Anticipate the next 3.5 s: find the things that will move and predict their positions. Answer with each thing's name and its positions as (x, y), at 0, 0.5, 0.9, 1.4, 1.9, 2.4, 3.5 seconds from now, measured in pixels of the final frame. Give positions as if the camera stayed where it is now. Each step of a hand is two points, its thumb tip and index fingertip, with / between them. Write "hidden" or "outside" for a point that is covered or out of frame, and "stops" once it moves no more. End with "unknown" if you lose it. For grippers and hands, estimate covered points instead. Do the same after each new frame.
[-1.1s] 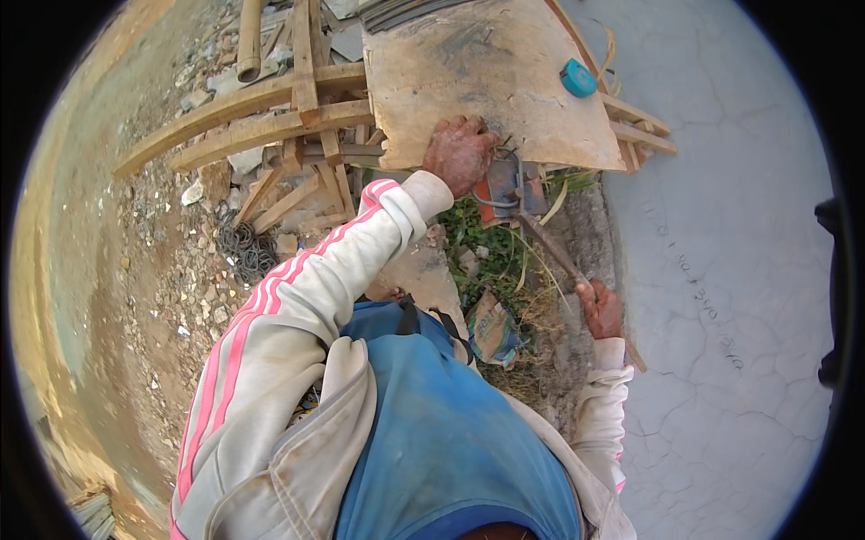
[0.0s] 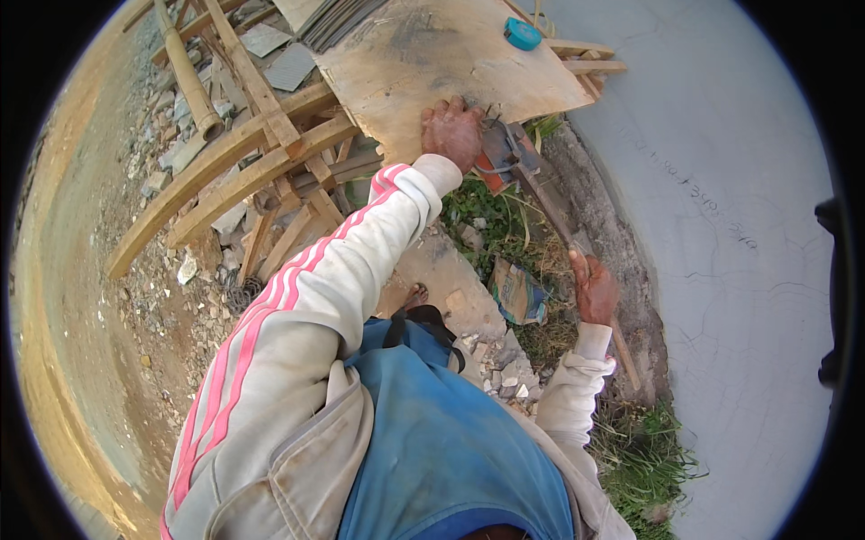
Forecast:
long rusty metal bending lever: (577, 256) (531, 292) (536, 305) (535, 315) (504, 324) (471, 312) (594, 337)
short bent steel rod: (499, 169) (498, 170) (518, 145) stops
left hand: (474, 125)/(476, 116) (485, 128)/(489, 124) (487, 129)/(491, 126) (487, 132)/(491, 126) (490, 132)/(496, 123) (493, 133)/(499, 123) (499, 125)/(501, 131)
right hand: (573, 252)/(580, 266) (523, 274)/(537, 299) (527, 280)/(534, 308) (540, 337)/(527, 368) (471, 418)/(459, 446) (421, 392)/(413, 413) (467, 317)/(460, 340)

